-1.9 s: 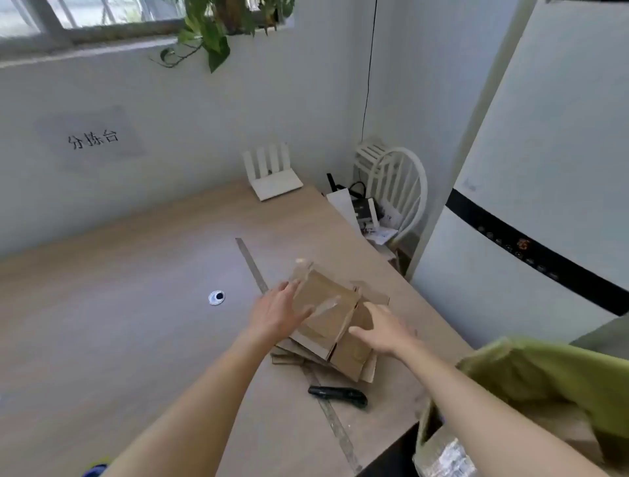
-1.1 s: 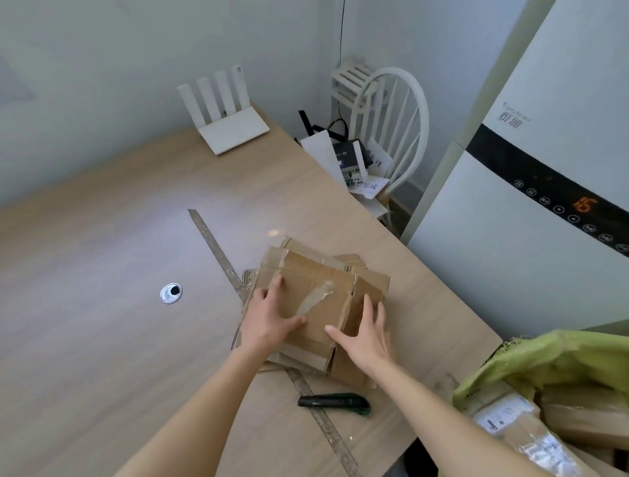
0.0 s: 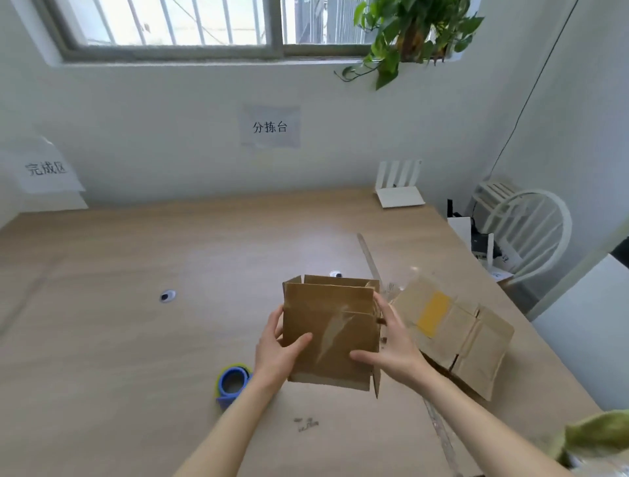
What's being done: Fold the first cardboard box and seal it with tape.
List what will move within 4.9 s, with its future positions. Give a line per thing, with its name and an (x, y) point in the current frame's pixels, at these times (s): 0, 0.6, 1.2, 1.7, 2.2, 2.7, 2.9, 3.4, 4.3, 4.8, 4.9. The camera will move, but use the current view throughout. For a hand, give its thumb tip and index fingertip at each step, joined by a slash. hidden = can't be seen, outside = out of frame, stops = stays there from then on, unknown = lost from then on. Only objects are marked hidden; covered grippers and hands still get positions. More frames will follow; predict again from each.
small brown cardboard box: (331, 332) (348, 380) (349, 405) (346, 410) (339, 403) (339, 402) (340, 402) (347, 402) (384, 405) stops
blue tape dispenser: (233, 386) (233, 386) (233, 386) (233, 386) (233, 386) (248, 382) (250, 385) (301, 385) (337, 403) (344, 403) (347, 405)
left hand: (312, 335)/(290, 304) (331, 398)/(312, 367) (329, 419)/(318, 388) (328, 424)/(320, 398) (327, 418)/(315, 389) (262, 402)/(260, 373) (252, 400)/(257, 364) (309, 385)/(304, 357) (341, 401)/(345, 378) (351, 397)/(354, 371) (354, 398)/(357, 372)
right hand: (346, 354)/(370, 290) (364, 401)/(369, 353) (367, 413)/(370, 381) (365, 414)/(366, 408) (355, 402)/(345, 381) (355, 407)/(348, 385) (354, 404)/(347, 384) (358, 408)/(349, 380) (364, 385)/(351, 386) (369, 387)/(364, 394) (370, 388)/(368, 394)

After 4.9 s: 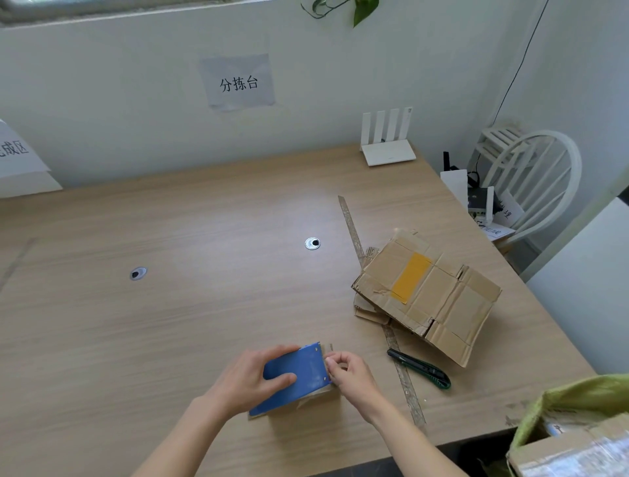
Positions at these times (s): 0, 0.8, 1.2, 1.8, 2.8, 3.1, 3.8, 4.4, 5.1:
small brown cardboard box: (300, 391) (300, 391) (300, 391) (300, 391) (276, 384) (278, 387) (278, 384) (292, 385) (290, 369)
blue tape dispenser: (290, 380) (244, 386) (255, 382) (254, 380) (221, 390) (171, 405) (206, 410) (218, 409) (187, 401)
left hand: (295, 373)/(301, 345) (256, 380)/(268, 356) (268, 374)/(277, 349) (266, 371)/(277, 348) (231, 386)/(244, 359) (187, 398)/(201, 371) (230, 395)/(230, 372) (234, 424)/(229, 400) (203, 399)/(199, 381)
right hand: (327, 359)/(324, 366) (346, 354)/(341, 362) (357, 364)/(351, 369) (352, 363)/(350, 371) (305, 407)/(290, 353) (310, 404)/(291, 352) (256, 385)/(271, 353) (256, 396)/(276, 371) (285, 394)/(305, 368)

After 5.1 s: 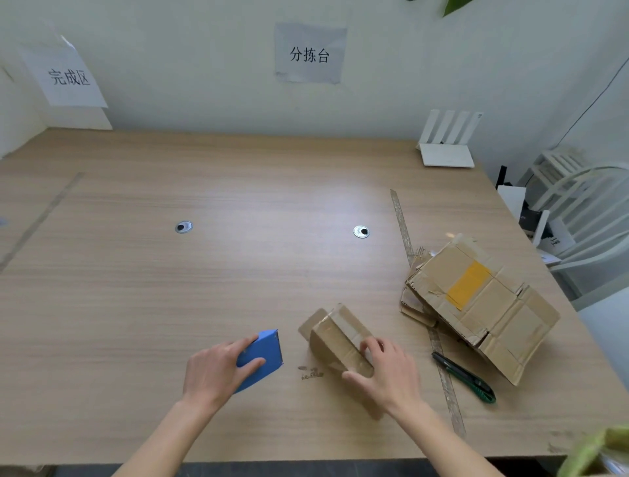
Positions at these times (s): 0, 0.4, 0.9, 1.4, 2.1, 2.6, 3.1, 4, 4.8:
blue tape dispenser: (250, 361) (256, 349) (295, 343) (315, 354) (279, 400) (278, 400) (284, 392) (282, 394) (262, 384)
left hand: (260, 362)/(255, 344) (266, 346)/(260, 321) (295, 344)/(299, 314) (315, 354)/(316, 323) (289, 389)/(290, 367) (287, 391)/(288, 378) (291, 387)/(291, 369) (293, 390)/(294, 363) (271, 392)/(265, 372)
right hand: (342, 374)/(361, 353) (334, 357)/(338, 345) (333, 328)/(319, 323) (344, 337)/(334, 333) (387, 387)/(387, 383) (375, 380)/(377, 376) (380, 369)/(383, 352) (318, 382)/(321, 347) (310, 395)/(319, 337)

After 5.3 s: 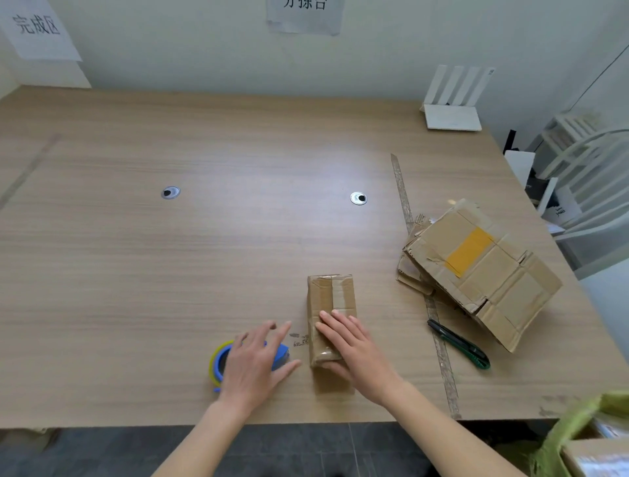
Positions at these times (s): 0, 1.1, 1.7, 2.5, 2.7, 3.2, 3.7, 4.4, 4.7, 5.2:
small brown cardboard box: (332, 323) (333, 333) (346, 323) (329, 315) (327, 314) (330, 316) (346, 323) stops
blue tape dispenser: (248, 363) (239, 358) (239, 358) (239, 358) (242, 351) (255, 332) (250, 290) (269, 351) (271, 368) (273, 365)
left hand: (296, 360)/(285, 324) (295, 339)/(323, 302) (320, 328)/(313, 296) (310, 336)/(298, 303) (272, 365)/(248, 332) (261, 330)/(248, 298) (263, 292)/(257, 246) (282, 339)/(283, 302) (288, 356)/(287, 325) (290, 354)/(287, 325)
right hand: (321, 361)/(318, 321) (363, 327)/(326, 285) (340, 329)/(363, 291) (344, 320)/(346, 293) (335, 324)/(338, 293) (307, 317)/(306, 285) (296, 274)/(279, 269) (359, 326)/(357, 331) (375, 344)/(375, 347) (367, 344)/(368, 347)

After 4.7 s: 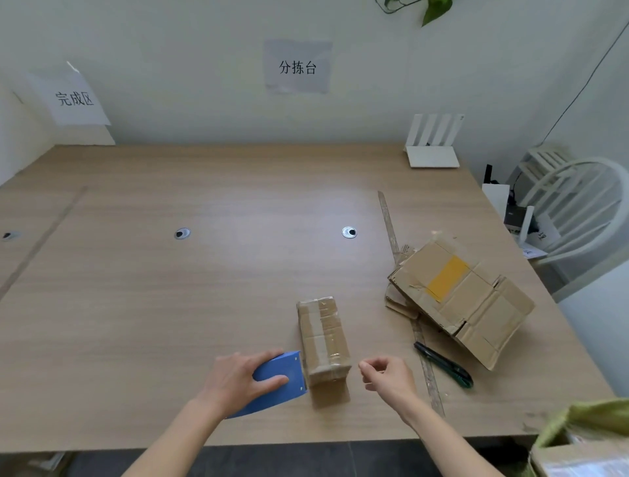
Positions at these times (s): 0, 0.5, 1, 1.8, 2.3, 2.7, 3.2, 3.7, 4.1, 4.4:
small brown cardboard box: (323, 341) (323, 341) (323, 341) (303, 328) (301, 329) (300, 331) (300, 334) (315, 336) (325, 333) (329, 329)
blue tape dispenser: (267, 384) (270, 383) (267, 384) (241, 377) (257, 375) (248, 371) (245, 382) (238, 383) stops
left hand: (283, 374)/(283, 348) (285, 374)/(283, 348) (283, 375)/(281, 351) (260, 371)/(263, 345) (271, 378)/(261, 362) (260, 372)/(255, 356) (263, 404)/(257, 367) (310, 372)/(305, 340) (310, 382)/(308, 346) (316, 372)/(311, 340)
right hand: (361, 364)/(361, 367) (355, 365)/(356, 368) (344, 354)/(363, 345) (301, 358)/(303, 326) (300, 359)/(304, 326) (293, 370)/(301, 340) (301, 373)/(307, 334) (321, 376)/(315, 333) (335, 378)/(326, 342) (347, 373)/(332, 338)

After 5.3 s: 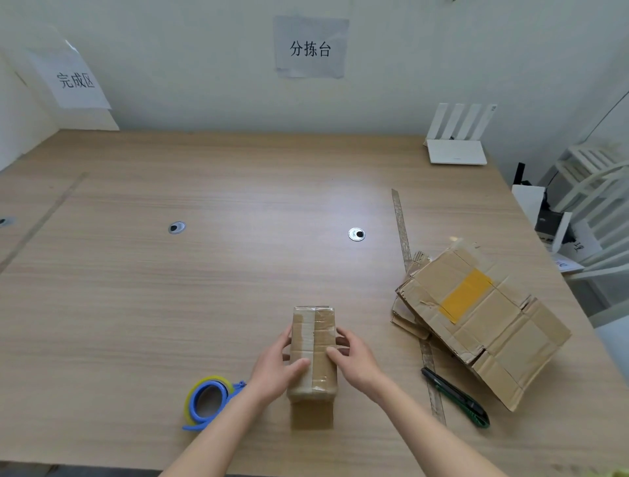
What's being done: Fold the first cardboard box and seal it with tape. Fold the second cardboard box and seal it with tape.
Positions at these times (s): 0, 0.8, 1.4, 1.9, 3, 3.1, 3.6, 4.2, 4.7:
small brown cardboard box: (313, 355) (269, 132) outside outside outside outside outside outside outside
left hand: (309, 362)/(298, 322) (231, 152)/(246, 154) outside outside outside outside outside outside outside
right hand: (328, 351)/(330, 329) (274, 167)/(307, 131) outside outside outside outside outside/(12, 158) (4, 176)/(27, 164) outside

